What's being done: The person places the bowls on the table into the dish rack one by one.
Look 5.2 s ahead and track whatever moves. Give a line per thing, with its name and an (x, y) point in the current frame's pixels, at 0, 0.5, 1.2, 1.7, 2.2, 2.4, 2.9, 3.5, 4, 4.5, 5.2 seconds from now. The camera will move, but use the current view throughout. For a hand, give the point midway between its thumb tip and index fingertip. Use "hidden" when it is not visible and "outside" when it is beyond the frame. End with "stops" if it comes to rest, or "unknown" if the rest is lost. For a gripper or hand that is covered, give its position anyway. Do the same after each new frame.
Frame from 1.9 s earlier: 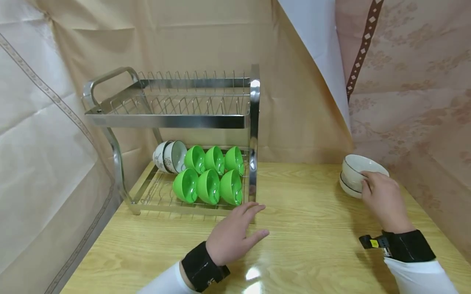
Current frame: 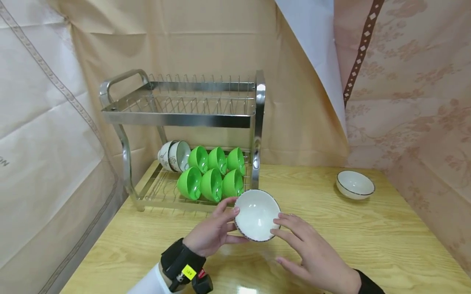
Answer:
white bowl with dark rim: (258, 215) (198, 200) (156, 182) (168, 178) stops
left hand: (240, 203) (185, 196) (156, 179) (169, 177) (168, 174) (167, 174) (166, 173) (175, 175) (236, 215) (260, 224) (259, 223)
right hand: (271, 246) (240, 250) (218, 253) (217, 255) (210, 250) (208, 248) (210, 246) (215, 242) (259, 233) (284, 230) (330, 186)

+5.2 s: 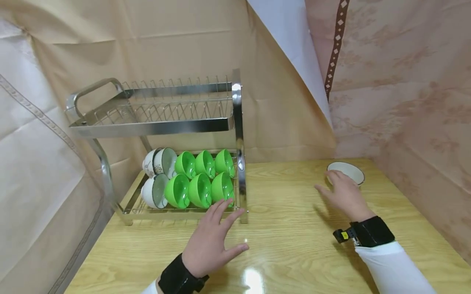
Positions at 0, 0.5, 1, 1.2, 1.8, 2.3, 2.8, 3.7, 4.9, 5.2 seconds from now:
white bowl with dark rim: (347, 173) (343, 174) (342, 179) (337, 181) (301, 190) (255, 238) (250, 241) (227, 242) (126, 199) (134, 191)
left hand: (247, 227) (245, 226) (243, 223) (242, 223) (232, 208) (239, 217) (240, 221) (214, 225) (132, 196) (139, 188)
right hand: (319, 181) (335, 184) (332, 190) (330, 191) (299, 214) (263, 269) (262, 273) (247, 262) (203, 251) (200, 248)

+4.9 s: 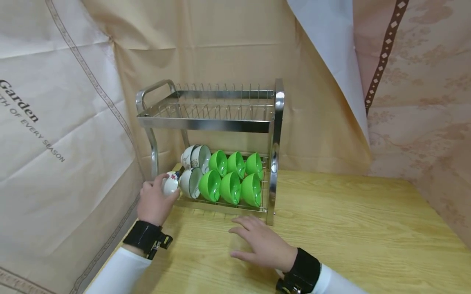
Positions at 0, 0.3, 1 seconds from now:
white bowl with dark rim: (171, 183) (177, 178) (182, 175)
left hand: (174, 183) (179, 177) (183, 168)

